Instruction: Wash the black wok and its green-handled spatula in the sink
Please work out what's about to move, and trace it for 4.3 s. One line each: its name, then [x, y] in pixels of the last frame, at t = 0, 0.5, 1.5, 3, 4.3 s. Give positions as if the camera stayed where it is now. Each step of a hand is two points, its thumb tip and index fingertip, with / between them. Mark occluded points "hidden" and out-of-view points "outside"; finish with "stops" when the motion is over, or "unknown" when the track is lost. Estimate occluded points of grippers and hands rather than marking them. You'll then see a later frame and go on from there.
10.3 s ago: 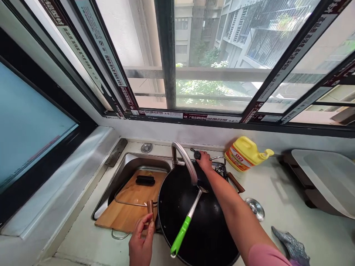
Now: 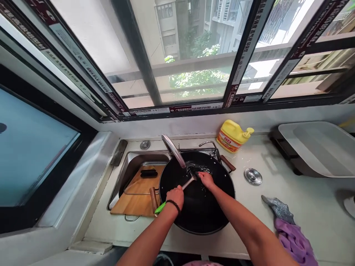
green-handled metal spatula: [179, 192] [180, 195] [182, 202] hidden [183, 194]
steel wool scrubber: [196, 174] [200, 174] [191, 181] [185, 188] [198, 181]
right hand: [196, 176]/[194, 175] [201, 171]/[199, 171] [193, 182]/[189, 180] [184, 196]/[177, 189] [201, 181]/[197, 176]

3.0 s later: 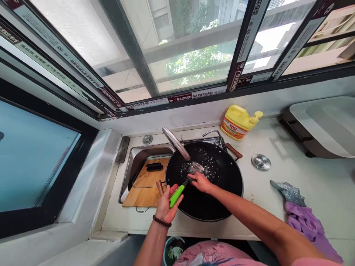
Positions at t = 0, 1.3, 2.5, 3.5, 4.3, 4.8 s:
green-handled metal spatula: hidden [189, 183] [186, 190] [183, 205] [178, 193] [169, 175]
steel wool scrubber: [191, 177] [203, 170] [201, 177] [193, 175] [209, 174] [200, 172]
right hand: [190, 185]/[184, 178] [207, 169]/[202, 164] [204, 180]/[200, 179] [195, 170]/[191, 169] [211, 181]/[206, 179] [209, 182]/[197, 176]

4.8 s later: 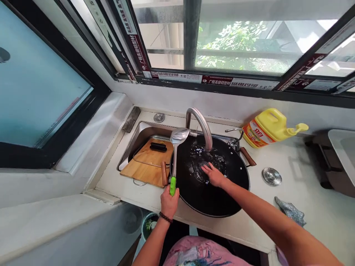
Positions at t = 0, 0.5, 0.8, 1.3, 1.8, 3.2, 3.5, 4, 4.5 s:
green-handled metal spatula: [175, 160] [177, 160] [179, 161] [181, 158] [181, 157] [182, 157] [176, 157] [169, 160] [170, 160]
steel wool scrubber: [204, 168] [185, 149] [186, 155] [221, 147] [209, 195] [220, 184] [187, 173] [181, 158] [183, 153]
right hand: [211, 180]/[200, 170] [185, 162]/[182, 145] [187, 166]/[183, 150] [224, 157]/[216, 149] [233, 208]/[211, 197] [235, 201]/[215, 194] [202, 193]/[185, 178] [189, 179]/[179, 162] [185, 176]/[177, 157]

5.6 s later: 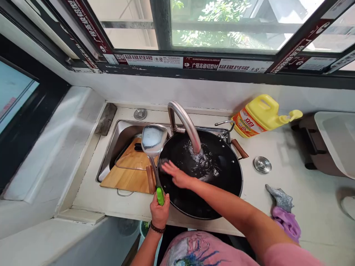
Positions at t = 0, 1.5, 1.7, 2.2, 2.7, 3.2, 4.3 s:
green-handled metal spatula: [154, 164] [154, 164] [153, 164] [157, 163] [161, 161] [164, 160] [170, 156]
steel wool scrubber: [165, 164] [183, 163] [165, 172] [169, 164] [214, 138] [189, 138] [204, 158]
right hand: [178, 183]/[162, 171] [181, 172]/[179, 169] [169, 180]/[162, 171] [177, 177]/[167, 164] [208, 144]/[207, 136] [192, 150]/[187, 138] [206, 176]/[195, 162]

